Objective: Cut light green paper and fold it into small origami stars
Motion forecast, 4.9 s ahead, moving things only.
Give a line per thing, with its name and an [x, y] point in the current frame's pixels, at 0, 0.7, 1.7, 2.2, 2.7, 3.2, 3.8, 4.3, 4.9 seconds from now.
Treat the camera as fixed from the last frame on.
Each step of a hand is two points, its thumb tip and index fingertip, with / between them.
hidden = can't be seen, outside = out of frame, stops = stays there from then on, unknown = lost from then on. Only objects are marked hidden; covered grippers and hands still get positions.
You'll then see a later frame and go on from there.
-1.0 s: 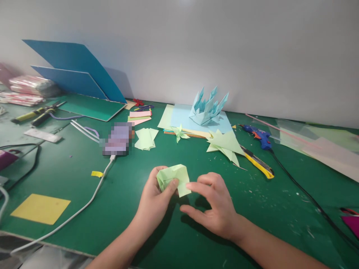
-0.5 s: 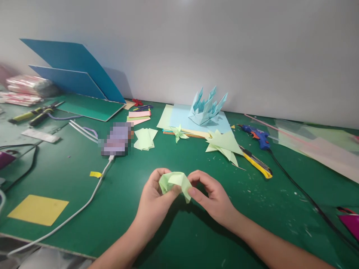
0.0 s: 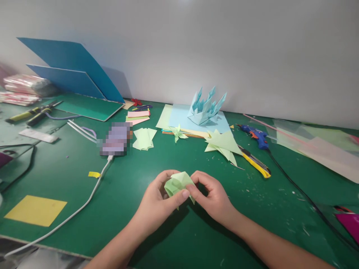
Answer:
folded light green paper: [179, 185] [179, 194] [183, 202] [188, 192] [193, 191] [192, 184] [188, 198] [187, 200] [183, 193]
left hand: [191, 188]/[181, 178] [183, 179]/[180, 180] [183, 188]/[184, 190] [183, 185]/[188, 182] [182, 210]/[194, 182] [186, 186]/[180, 169] [188, 188]/[179, 188] [186, 185]/[179, 193] [185, 183]/[175, 178]
right hand: [187, 184]/[193, 195] [188, 183]/[193, 192] [187, 184]/[191, 194] [191, 175]/[191, 184] [194, 172]/[193, 173] [197, 169]/[195, 165] [187, 184]/[191, 192] [186, 186]/[192, 195] [188, 181]/[188, 186]

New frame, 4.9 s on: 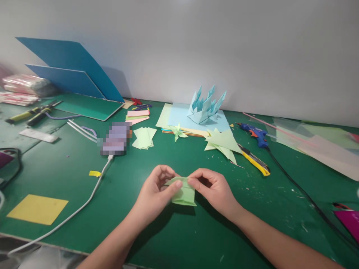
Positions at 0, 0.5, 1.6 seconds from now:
folded light green paper: [183, 191] [175, 180] [174, 182]
left hand: [185, 181]/[175, 177] [170, 174]/[172, 172] [166, 179]/[172, 176]
right hand: [188, 179]/[188, 185] [187, 163]/[192, 159] [181, 184]/[176, 181]

